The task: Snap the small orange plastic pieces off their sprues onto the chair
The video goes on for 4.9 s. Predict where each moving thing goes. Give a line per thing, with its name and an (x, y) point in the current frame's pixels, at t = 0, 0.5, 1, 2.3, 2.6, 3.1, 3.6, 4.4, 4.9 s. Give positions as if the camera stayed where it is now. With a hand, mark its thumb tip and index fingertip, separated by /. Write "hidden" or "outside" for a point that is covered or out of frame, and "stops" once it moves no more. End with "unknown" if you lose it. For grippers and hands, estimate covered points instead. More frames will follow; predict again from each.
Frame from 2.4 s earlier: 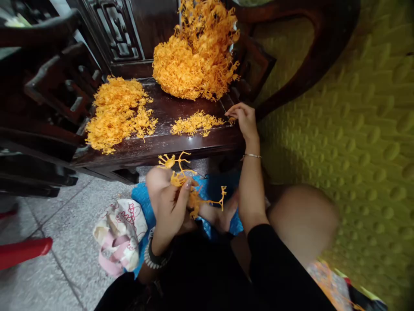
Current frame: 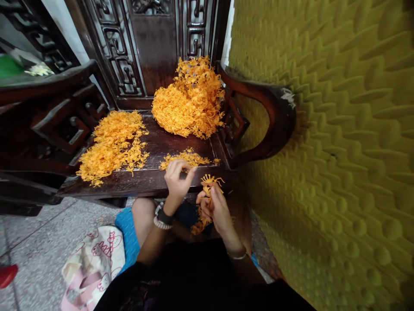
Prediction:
orange plastic branching sprue: (206, 200) (204, 202) (197, 194) (208, 205) (211, 201) (224, 204) (195, 244) (178, 223) (184, 229)
small orange plastic piece: hidden hidden hidden (165, 191) (194, 153) hidden hidden hidden hidden
left hand: (195, 167)/(193, 170) (201, 189)/(197, 188) (186, 184)/(187, 198) (161, 181)/(170, 199) (196, 158)/(196, 159) (207, 181)/(213, 193) (208, 210)/(213, 207) unknown
right hand: (212, 186)/(203, 185) (204, 190)/(198, 178) (202, 187)/(197, 190) (252, 179)/(246, 195) (237, 171)/(235, 186) (273, 178)/(266, 195) outside (185, 221)/(189, 220) (188, 211)/(192, 223)

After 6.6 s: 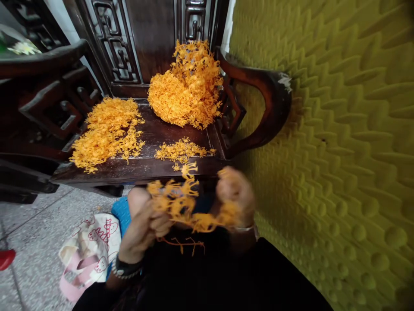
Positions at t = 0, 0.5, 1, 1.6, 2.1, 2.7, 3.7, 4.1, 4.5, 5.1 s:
orange plastic branching sprue: (182, 199) (164, 192) (147, 185) (170, 179) (175, 186) (183, 192) (195, 214) (193, 214) (186, 206) (165, 200)
small orange plastic piece: (224, 174) (212, 159) (205, 151) hidden hidden hidden hidden hidden hidden hidden
right hand: (236, 165)/(239, 190) (213, 139)/(211, 147) (207, 147)/(208, 151) (179, 171)/(187, 183) (183, 180)/(182, 191) (200, 160)/(202, 186) (242, 165)/(238, 204) (250, 161)/(244, 202) (253, 153)/(242, 191) (206, 172)/(209, 192)

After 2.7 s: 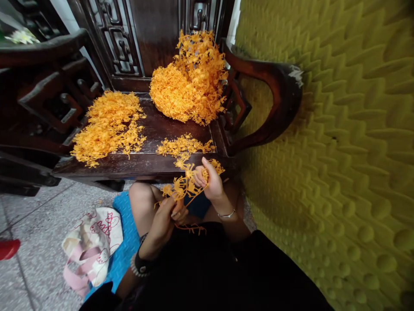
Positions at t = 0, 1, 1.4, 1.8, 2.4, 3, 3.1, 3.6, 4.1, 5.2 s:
orange plastic branching sprue: (186, 188) (198, 210) (196, 210) (189, 202) (167, 196) (174, 211) (174, 216) (151, 220) (150, 185) (167, 193)
left hand: (178, 193)/(172, 215) (183, 209)/(171, 232) (181, 211)/(167, 235) (177, 200)/(173, 226) (160, 193)/(151, 212) (160, 211)/(144, 233) (163, 217)/(145, 238) (142, 219)/(135, 230) (144, 184)/(141, 206) (154, 206)/(168, 219)
right hand: (203, 156)/(204, 182) (249, 161)/(242, 201) (257, 158)/(249, 200) (260, 150)/(247, 188) (210, 168)/(212, 189) (259, 172)/(232, 199) (276, 180)/(240, 207) (226, 153)/(222, 182) (203, 143)/(213, 142) (231, 162)/(226, 170)

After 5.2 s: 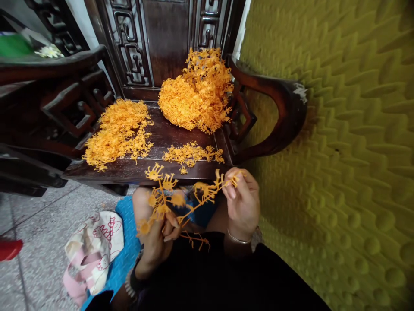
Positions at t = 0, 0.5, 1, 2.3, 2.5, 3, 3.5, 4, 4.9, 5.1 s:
orange plastic branching sprue: (175, 199) (85, 200) (130, 190) (177, 206) (157, 214) (161, 200) (174, 185) (164, 192) (126, 202) (142, 194)
small orange plastic piece: (233, 180) (259, 204) (216, 157) hidden hidden hidden hidden hidden hidden hidden
small orange plastic piece: hidden hidden hidden (230, 185) (267, 170) (223, 158) hidden hidden hidden hidden
small orange plastic piece: hidden hidden hidden hidden hidden hidden hidden hidden (259, 177) (221, 167)
left hand: (162, 212)/(174, 226) (95, 198)/(104, 220) (131, 193)/(144, 206) (174, 206)/(170, 229) (149, 214)/(145, 231) (164, 195)/(168, 210) (177, 192)/(182, 206) (167, 196)/(170, 212) (133, 198)/(131, 222) (149, 196)/(153, 208)
right hand: (237, 172)/(232, 179) (249, 188)/(236, 195) (214, 156)/(210, 151) (223, 179)/(220, 179) (280, 175)/(268, 176) (223, 156)/(217, 151) (205, 172)/(198, 170) (197, 214)/(193, 202) (261, 177)/(250, 174) (226, 164)/(216, 159)

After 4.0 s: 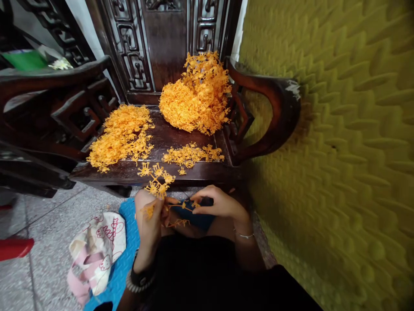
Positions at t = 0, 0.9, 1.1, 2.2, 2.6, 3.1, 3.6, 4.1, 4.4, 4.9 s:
orange plastic branching sprue: (162, 192) (124, 201) (139, 193) (195, 187) (195, 198) (212, 191) (202, 186) (193, 187) (197, 197) (206, 195)
small orange plastic piece: hidden (256, 177) (218, 166) hidden hidden hidden hidden hidden hidden hidden
small bunch of orange plastic pieces: hidden hidden hidden hidden hidden (175, 197) hidden hidden hidden (155, 203)
left hand: (164, 195)/(167, 212) (132, 196)/(129, 220) (147, 195)/(150, 207) (184, 195)/(189, 200) (186, 195)/(187, 197) (178, 193)/(175, 204) (184, 193)/(184, 179) (192, 190)/(191, 199) (187, 203)/(186, 208) (157, 194)/(157, 210)
right hand: (194, 214)/(191, 202) (258, 176)/(247, 173) (223, 164)/(213, 159) (189, 189)/(180, 190) (189, 195)/(186, 195) (205, 187)/(210, 199) (199, 187)/(199, 198) (192, 194)/(191, 203) (205, 192)/(209, 207) (210, 181)/(212, 196)

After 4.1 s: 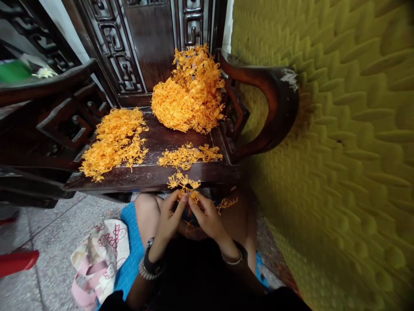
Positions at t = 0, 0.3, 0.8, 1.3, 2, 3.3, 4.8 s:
orange plastic branching sprue: (189, 192) (193, 203) (203, 199) (194, 198) (207, 199) (212, 196) (227, 210)
small bunch of orange plastic pieces: hidden hidden (149, 212) (161, 211) hidden (167, 217) (181, 212)
left hand: (188, 195)/(187, 204) (183, 209)/(183, 215) (150, 203)/(153, 218) (161, 201)/(159, 205) (190, 227)/(186, 245) (163, 216)/(164, 231) (190, 209)/(190, 211)
right hand: (188, 199)/(188, 208) (200, 197)/(206, 212) (206, 184)/(210, 199) (201, 187)/(211, 206) (229, 181)/(231, 205) (208, 179)/(220, 197) (197, 202)/(211, 214)

